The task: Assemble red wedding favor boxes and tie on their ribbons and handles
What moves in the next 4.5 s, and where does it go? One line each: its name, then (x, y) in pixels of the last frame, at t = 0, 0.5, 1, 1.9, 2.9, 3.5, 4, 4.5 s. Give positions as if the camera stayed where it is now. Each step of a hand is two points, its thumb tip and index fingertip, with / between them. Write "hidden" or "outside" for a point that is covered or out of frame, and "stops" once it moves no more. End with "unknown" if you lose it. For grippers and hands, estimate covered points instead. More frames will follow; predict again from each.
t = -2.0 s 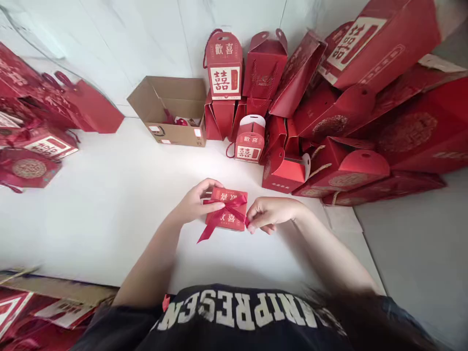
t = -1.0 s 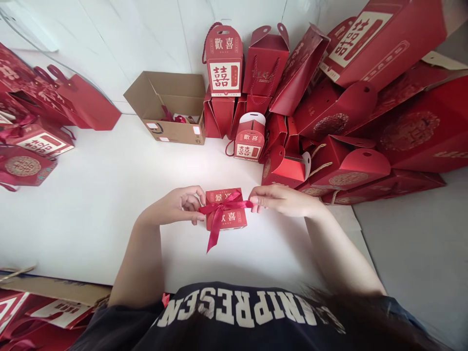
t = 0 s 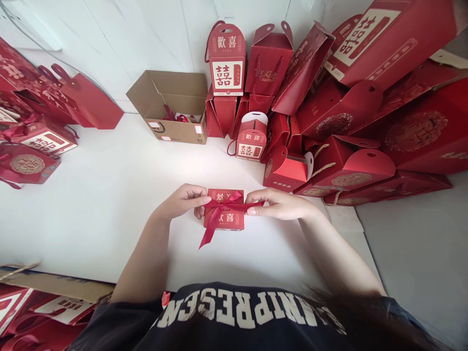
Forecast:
left hand: (212, 200)/(205, 210) (213, 204)/(204, 214) (218, 210)/(210, 216) (218, 210)/(209, 216) (222, 203)/(221, 196) (226, 207)/(223, 207) (226, 209)/(224, 209) (225, 197)/(223, 195)
right hand: (249, 212)/(253, 215) (251, 206)/(262, 213) (255, 188)/(250, 185) (227, 214)/(229, 213) (244, 209)/(245, 213) (242, 209)/(239, 215) (229, 201)/(237, 198) (236, 190)/(231, 189)

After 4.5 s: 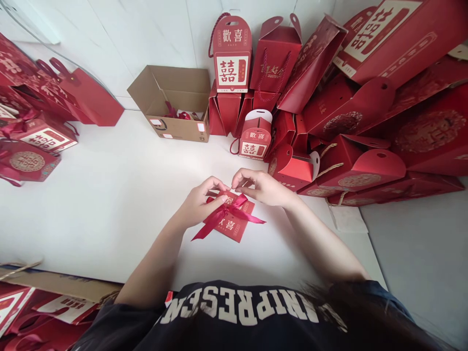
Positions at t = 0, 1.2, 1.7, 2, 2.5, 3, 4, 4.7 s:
small red favor box with ribbon bow: (230, 215) (234, 211) (211, 187) (199, 190) (61, 126) stops
left hand: (228, 196)/(226, 195) (202, 221)/(210, 185) (205, 206)/(205, 174) (194, 208)/(197, 174) (130, 172)/(89, 175) (134, 166)/(119, 164) (183, 96)/(181, 104) (168, 70)/(174, 99)
right hand: (240, 190)/(235, 189) (261, 216)/(269, 221) (234, 188)/(233, 182) (233, 190)/(233, 190) (233, 191)/(232, 192) (231, 191)/(228, 192) (231, 193)/(227, 195) (233, 178)/(229, 180)

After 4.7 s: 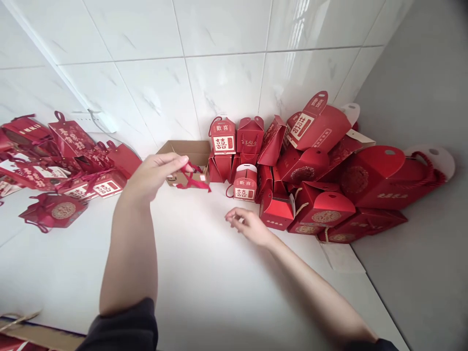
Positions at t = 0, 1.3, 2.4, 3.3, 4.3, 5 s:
loose red satin ribbon: (191, 176) (236, 230) (237, 233) (234, 229) (232, 223) (234, 229)
open brown cardboard box: (187, 163) (187, 163) (183, 164) (177, 166) (183, 164) (183, 164)
left hand: (187, 157)/(189, 168) (232, 244)/(232, 253) (195, 184)/(197, 170) (190, 189)/(189, 183) (234, 212)/(238, 228) (230, 227)/(222, 239)
right hand: (230, 219)/(227, 221) (247, 222)/(241, 220) (239, 218)/(237, 223) (239, 217)/(237, 223) (239, 215)/(234, 213) (238, 223)/(235, 219)

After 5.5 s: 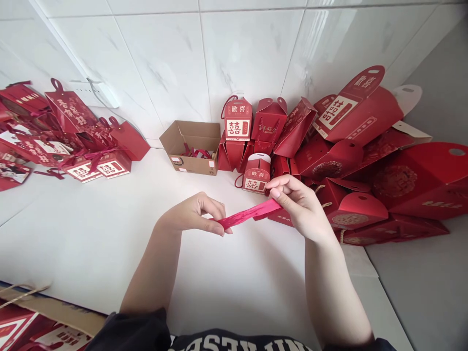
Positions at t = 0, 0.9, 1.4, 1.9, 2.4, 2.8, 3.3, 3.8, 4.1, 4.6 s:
small red favor box with cord handles: (257, 175) (257, 175) (255, 173) (243, 201) (241, 231) (243, 199) (241, 194) (238, 192) (237, 203) (236, 223)
loose red satin ribbon: (247, 214) (223, 214) (207, 170) (184, 193) (223, 214) (221, 187) (213, 183) (212, 175) (215, 186) (213, 212)
left hand: (224, 236)/(227, 234) (238, 198)/(244, 208) (194, 166)/(202, 163) (192, 169)/(200, 165) (234, 225)/(217, 226) (232, 193)/(226, 202) (217, 188)/(221, 193) (211, 187)/(210, 197) (216, 192)/(208, 206) (220, 221)/(221, 223)
right hand: (271, 191)/(267, 190) (241, 204)/(229, 196) (259, 185)/(244, 180) (245, 204)/(237, 204) (253, 221)/(255, 223) (260, 195)/(257, 202) (270, 190)/(260, 187) (269, 190)/(261, 195) (259, 194)/(257, 203) (248, 208)/(247, 212)

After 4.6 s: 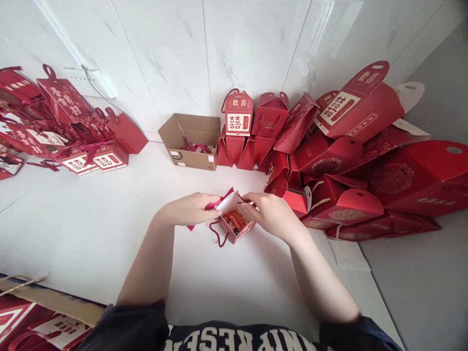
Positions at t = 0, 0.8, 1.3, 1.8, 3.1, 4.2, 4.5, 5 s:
small red favor box with cord handles: (235, 217) (236, 217) (236, 213) (237, 212) (228, 203) (233, 198) stops
loose red satin ribbon: (212, 206) (222, 200) (213, 197) (217, 202) (215, 179) (249, 219) (234, 206) (242, 201)
left hand: (219, 215)/(219, 217) (235, 201)/(222, 212) (218, 202)/(209, 211) (226, 211)/(211, 211) (216, 175)/(214, 185) (245, 226)/(247, 236) (224, 213)/(236, 213) (236, 196)/(244, 193)
right hand: (247, 203)/(246, 207) (237, 216)/(243, 229) (241, 214)/(251, 219) (247, 211)/(246, 212) (225, 206)/(229, 188) (252, 228)/(241, 205) (249, 215)/(244, 216) (243, 233)/(238, 242)

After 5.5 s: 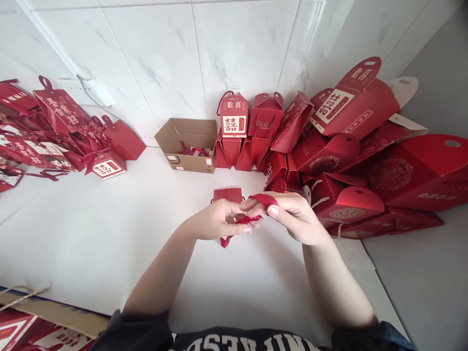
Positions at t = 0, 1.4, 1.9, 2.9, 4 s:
loose red satin ribbon: (257, 205) (240, 200) (236, 195) (250, 228) (253, 178)
left hand: (253, 229)/(256, 227) (239, 206)/(250, 203) (231, 193)/(234, 206) (247, 237)/(256, 251) (229, 192)/(234, 204)
right hand: (268, 211)/(249, 218) (243, 210)/(235, 194) (240, 209)/(242, 222) (244, 201)/(231, 212) (287, 185)/(270, 192)

